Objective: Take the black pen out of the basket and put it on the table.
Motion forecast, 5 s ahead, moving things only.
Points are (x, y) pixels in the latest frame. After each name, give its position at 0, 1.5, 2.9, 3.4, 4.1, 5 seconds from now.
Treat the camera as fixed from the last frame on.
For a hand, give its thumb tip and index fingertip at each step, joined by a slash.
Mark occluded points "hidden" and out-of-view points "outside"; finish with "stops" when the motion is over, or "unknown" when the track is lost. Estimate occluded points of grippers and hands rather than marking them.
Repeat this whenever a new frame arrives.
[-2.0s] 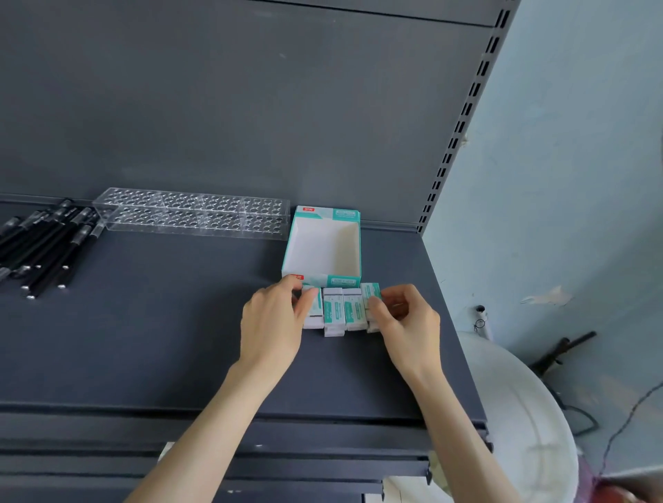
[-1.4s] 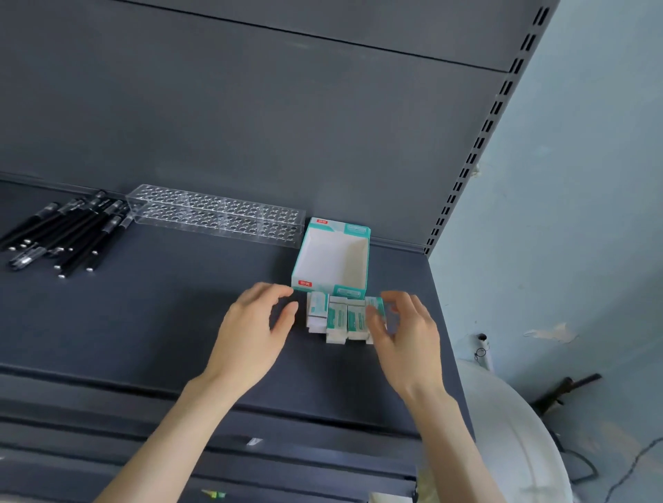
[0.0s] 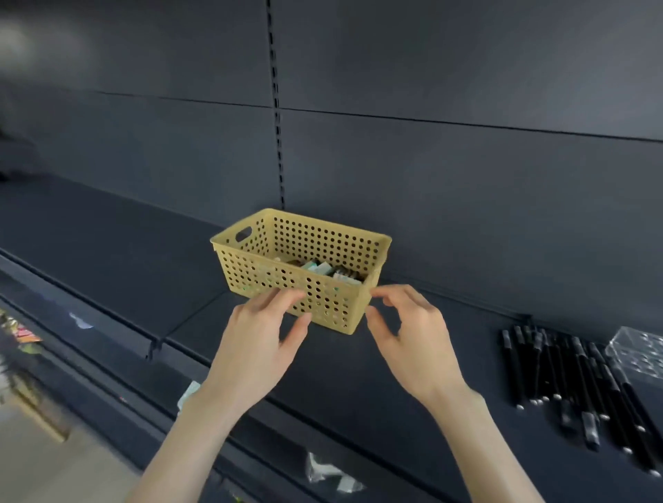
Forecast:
bunch of black pens: hidden (321, 267) (310, 221) (315, 241) (342, 237) (327, 223)
left hand: (306, 314)/(305, 294) (312, 274)/(311, 272) (319, 197)/(321, 193) (315, 200)/(326, 213) (325, 263)/(315, 260) (314, 230)/(319, 235)
right hand: (369, 304)/(367, 288) (319, 263)/(331, 266) (300, 241)/(308, 241) (296, 252)/(303, 250) (323, 251)/(328, 249) (305, 235)/(306, 232)

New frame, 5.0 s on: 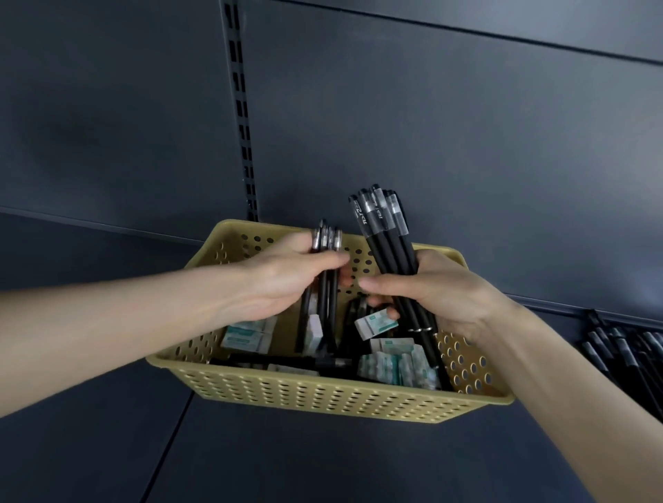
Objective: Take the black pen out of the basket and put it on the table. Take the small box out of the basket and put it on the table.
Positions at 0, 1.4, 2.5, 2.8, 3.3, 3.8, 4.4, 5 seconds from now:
bunch of black pens: (395, 261) (605, 363) (585, 334) (558, 339) (567, 357) (572, 357) (622, 346) (622, 346)
left hand: (346, 259)/(350, 261) outside outside outside/(618, 297) outside/(629, 328) outside/(657, 363) (661, 470)/(624, 451) (335, 395)/(337, 383)
right hand: (355, 288)/(351, 279) outside outside outside outside outside outside (434, 378)/(420, 356)

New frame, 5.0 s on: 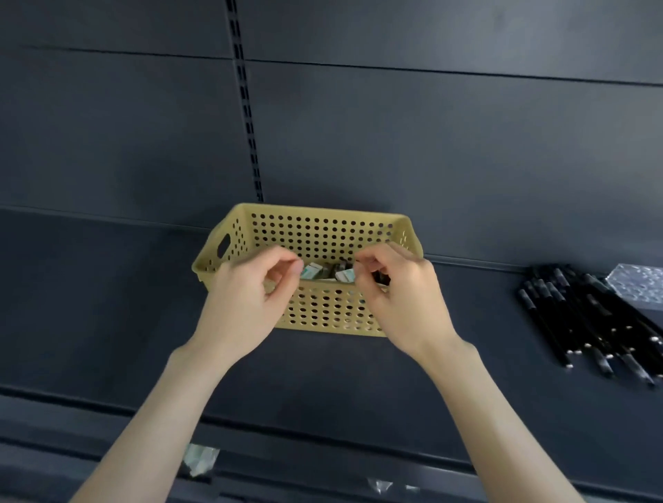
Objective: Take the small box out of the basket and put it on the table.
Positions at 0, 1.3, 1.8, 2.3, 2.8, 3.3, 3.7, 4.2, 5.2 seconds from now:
bunch of small white and teal boxes: hidden (267, 276) (256, 292) (293, 272) (314, 281) (309, 280) (304, 237) (418, 224) outside
stack of small white and teal boxes: hidden (327, 267) (342, 275) (349, 263) (358, 280) (364, 284) (346, 239) (464, 242) outside
left hand: (297, 267)/(301, 268) (276, 280)/(275, 276) (260, 298)/(270, 285) (303, 275)/(297, 273) (325, 283)/(325, 267) (323, 282)/(319, 259) (317, 236)/(319, 225) (432, 218)/(437, 206) outside
right hand: (359, 263)/(353, 255) (315, 267)/(319, 262) (331, 277)/(332, 266) (341, 262)/(335, 254) (348, 284)/(337, 276) (349, 283)/(344, 280) (338, 233)/(332, 231) (469, 232)/(453, 220) outside

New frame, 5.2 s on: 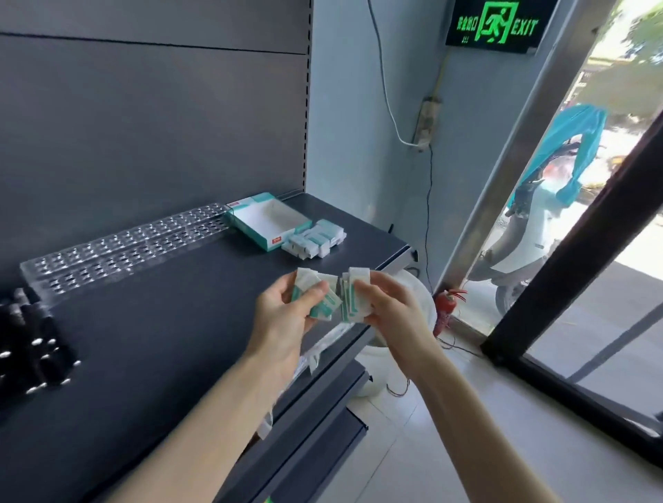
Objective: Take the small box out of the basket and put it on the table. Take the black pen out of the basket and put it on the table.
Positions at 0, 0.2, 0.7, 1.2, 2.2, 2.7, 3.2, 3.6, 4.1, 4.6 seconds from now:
bunch of small white and teal boxes: (315, 295) (311, 268) (283, 255) (282, 253) (301, 244) (299, 246) (299, 246) hidden hidden hidden
stack of small white and teal boxes: (355, 295) (349, 260) (355, 217) (336, 223) (337, 225) (342, 220) (342, 220) hidden hidden hidden
left hand: (327, 285)/(319, 274) (320, 256)/(311, 250) (284, 243)/(262, 245) (280, 243)/(266, 245) (291, 234)/(281, 237) (284, 240)/(280, 237) (126, 470)/(108, 455) unknown
right hand: (355, 281)/(346, 276) (348, 247)/(340, 243) (350, 209)/(351, 206) (333, 215)/(334, 220) (334, 216)/(332, 218) (330, 211)/(323, 205) (178, 367)/(156, 352) outside unknown

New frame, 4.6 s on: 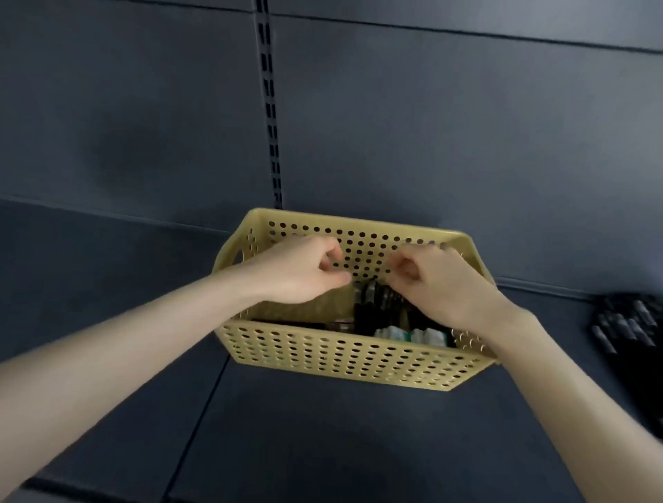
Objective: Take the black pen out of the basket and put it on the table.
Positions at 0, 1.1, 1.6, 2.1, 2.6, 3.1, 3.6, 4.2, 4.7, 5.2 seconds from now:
bunch of black pens: (378, 309) (378, 306) (372, 294) (368, 281) (355, 260) (358, 266) (350, 244) (407, 213) outside outside
left hand: (354, 275)/(347, 257) (385, 281)/(372, 285) (401, 272)/(376, 277) (385, 276)/(383, 260) (381, 244)/(376, 208) (382, 258)/(376, 230) (376, 205)/(366, 191) (445, 148)/(441, 154) outside outside
right hand: (384, 270)/(382, 265) (379, 303)/(385, 285) (384, 309)/(368, 289) (382, 297)/(371, 274) (356, 281)/(343, 254) (348, 284)/(336, 255) (346, 273)/(330, 266) (389, 238)/(381, 245) outside outside

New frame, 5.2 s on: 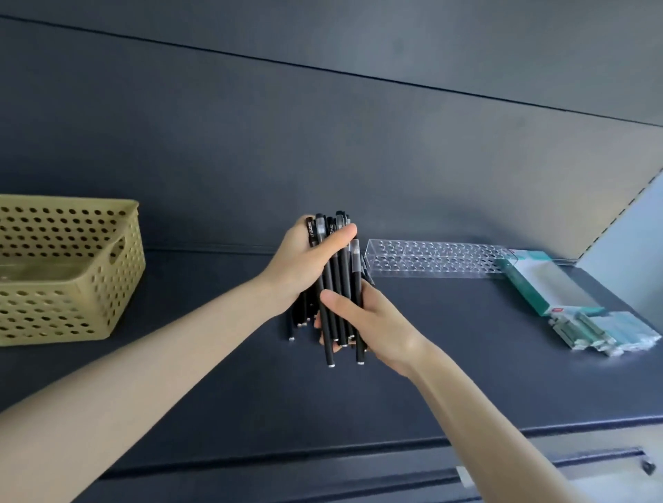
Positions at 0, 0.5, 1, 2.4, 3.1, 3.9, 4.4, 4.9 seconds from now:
bunch of black pens: (338, 285) (346, 263) (338, 283) (326, 289) (322, 281) stops
left hand: (352, 225)/(342, 226) (360, 209)/(355, 222) (349, 238)/(317, 230) (316, 281)/(302, 260) (236, 263)/(233, 258) outside outside outside
right hand: (320, 293)/(319, 293) (342, 259)/(344, 264) (346, 270)/(363, 264) (340, 276)/(343, 262) (301, 259)/(295, 255) outside outside outside

